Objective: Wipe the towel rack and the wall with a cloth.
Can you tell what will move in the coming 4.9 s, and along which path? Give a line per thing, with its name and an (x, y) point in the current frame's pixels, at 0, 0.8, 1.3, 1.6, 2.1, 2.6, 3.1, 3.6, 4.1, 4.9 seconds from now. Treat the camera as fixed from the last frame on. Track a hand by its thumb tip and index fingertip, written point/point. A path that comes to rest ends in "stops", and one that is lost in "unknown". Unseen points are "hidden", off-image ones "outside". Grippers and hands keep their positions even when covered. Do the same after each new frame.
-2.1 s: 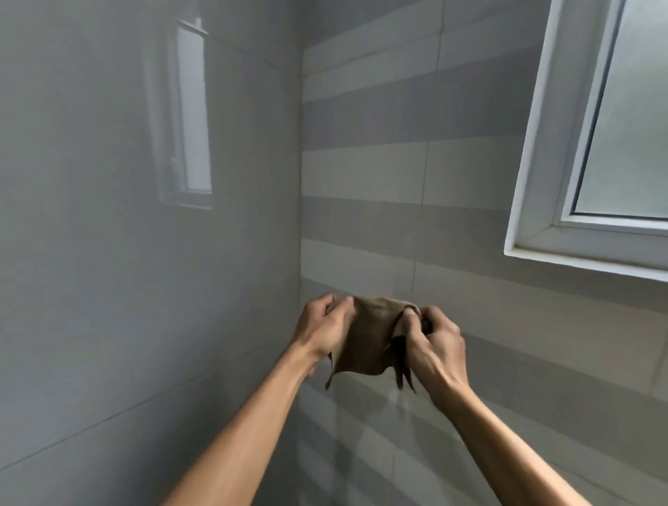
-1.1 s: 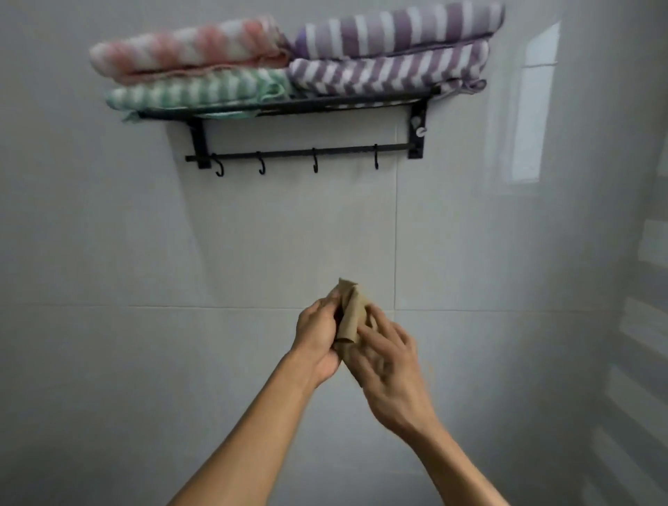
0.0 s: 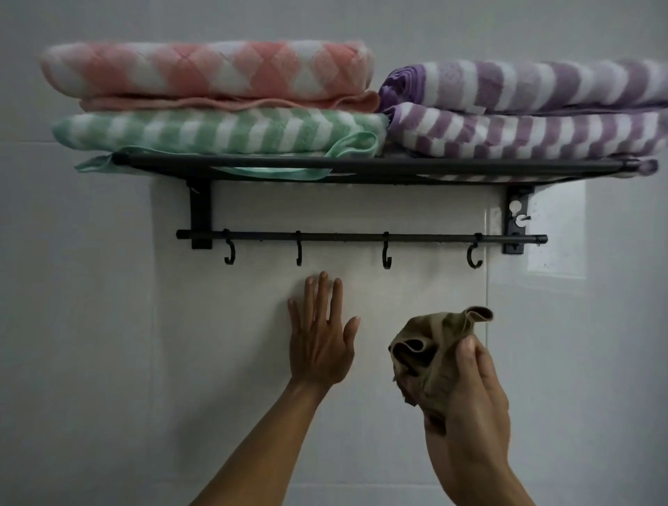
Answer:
brown cleaning cloth: (430, 357) (441, 288) (488, 206) (466, 218) (423, 219) (331, 216) (229, 207) (223, 226) (311, 226) (432, 221)
right hand: (466, 339)/(446, 322) (454, 283)/(445, 282) (487, 221)/(477, 212) (478, 218)/(458, 209) (418, 208)/(433, 232) (324, 204)/(343, 227) (227, 198)/(232, 204) (235, 215)/(209, 216) (325, 218)/(301, 223) (465, 233)/(433, 238)

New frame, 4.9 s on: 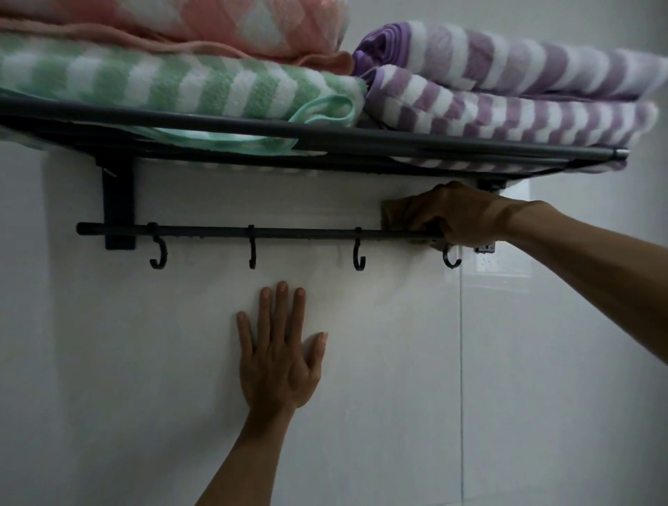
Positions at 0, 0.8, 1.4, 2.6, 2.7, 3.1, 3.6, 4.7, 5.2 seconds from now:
brown cleaning cloth: (405, 217) (510, 200) (476, 264) (472, 253) (474, 258) (445, 308) (374, 246) (378, 257) (364, 307)
right hand: (439, 230)/(405, 236) (514, 223)/(507, 195) (494, 257)/(498, 254) (488, 252)/(491, 234) (491, 255)/(494, 241) (468, 298)/(466, 287) (385, 240)/(382, 224) (398, 246)/(400, 236) (374, 295)/(367, 284)

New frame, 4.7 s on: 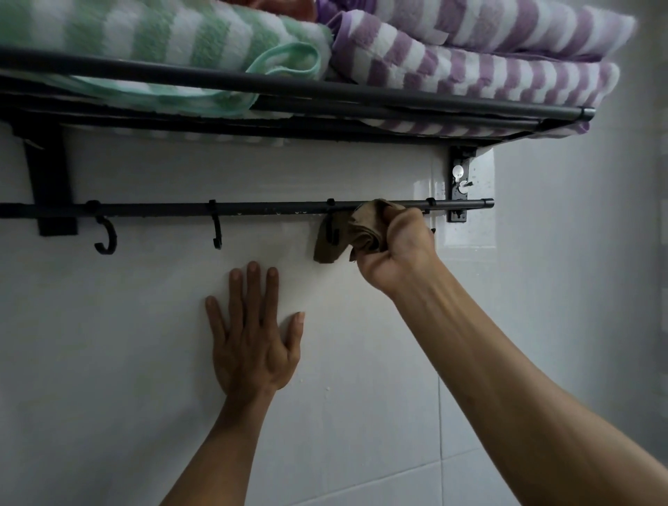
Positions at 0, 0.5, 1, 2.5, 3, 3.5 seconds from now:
brown cleaning cloth: (353, 230) (341, 282) (241, 231) (230, 244) (191, 242) (149, 239)
left hand: (296, 314)/(265, 270) (298, 314)/(267, 271) (300, 316)/(263, 276) (299, 329)/(256, 286) unknown
right hand: (374, 218)/(375, 206) (351, 269)/(343, 258) (248, 230)/(255, 204) (244, 243)/(238, 216) unknown

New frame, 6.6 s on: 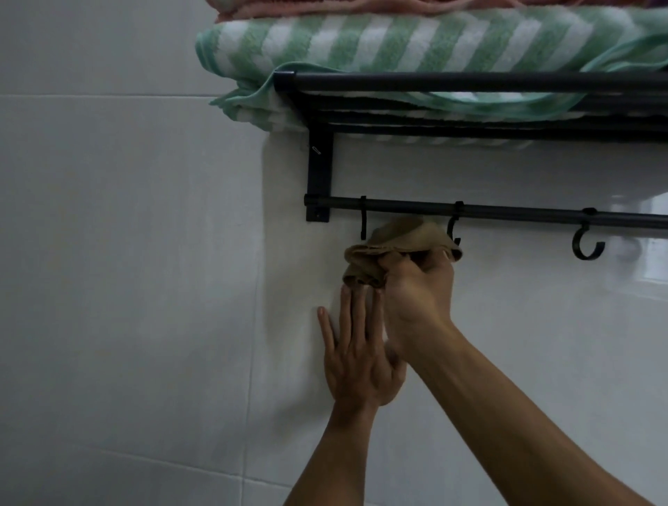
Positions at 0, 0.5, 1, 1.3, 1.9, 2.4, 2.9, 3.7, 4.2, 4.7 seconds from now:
brown cleaning cloth: hidden hidden (503, 326) (657, 334) (655, 311) (435, 269) (322, 287) (521, 350) outside (627, 468)

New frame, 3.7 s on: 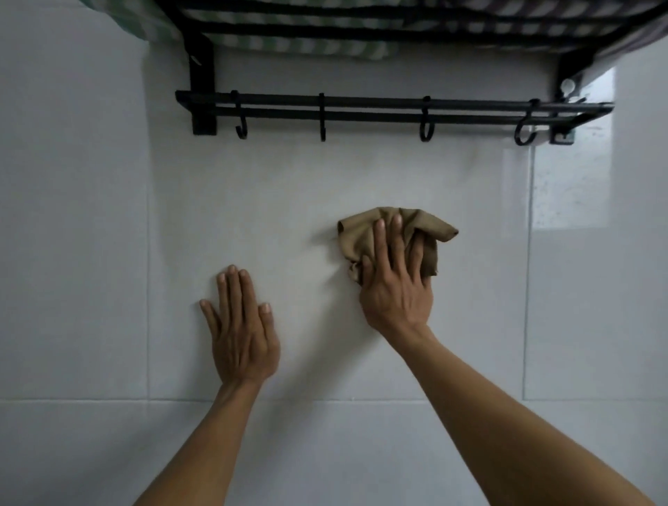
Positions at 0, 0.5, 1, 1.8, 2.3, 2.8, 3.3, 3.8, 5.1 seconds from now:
brown cleaning cloth: (395, 238) (508, 278) (478, 323) (220, 310) (187, 351) (226, 312) (521, 429) hidden outside
left hand: (260, 304)/(237, 274) (264, 314)/(241, 285) (259, 326)/(239, 296) (175, 313)/(169, 285) (166, 304)/(172, 287) (192, 258)/(219, 260) (414, 247)/(478, 255) unknown
right hand: (368, 259)/(384, 226) (471, 283)/(484, 261) (437, 338)/(454, 306) (185, 341)/(195, 303) (205, 318)/(163, 312) (253, 290)/(246, 281) (606, 415)/(627, 434) unknown

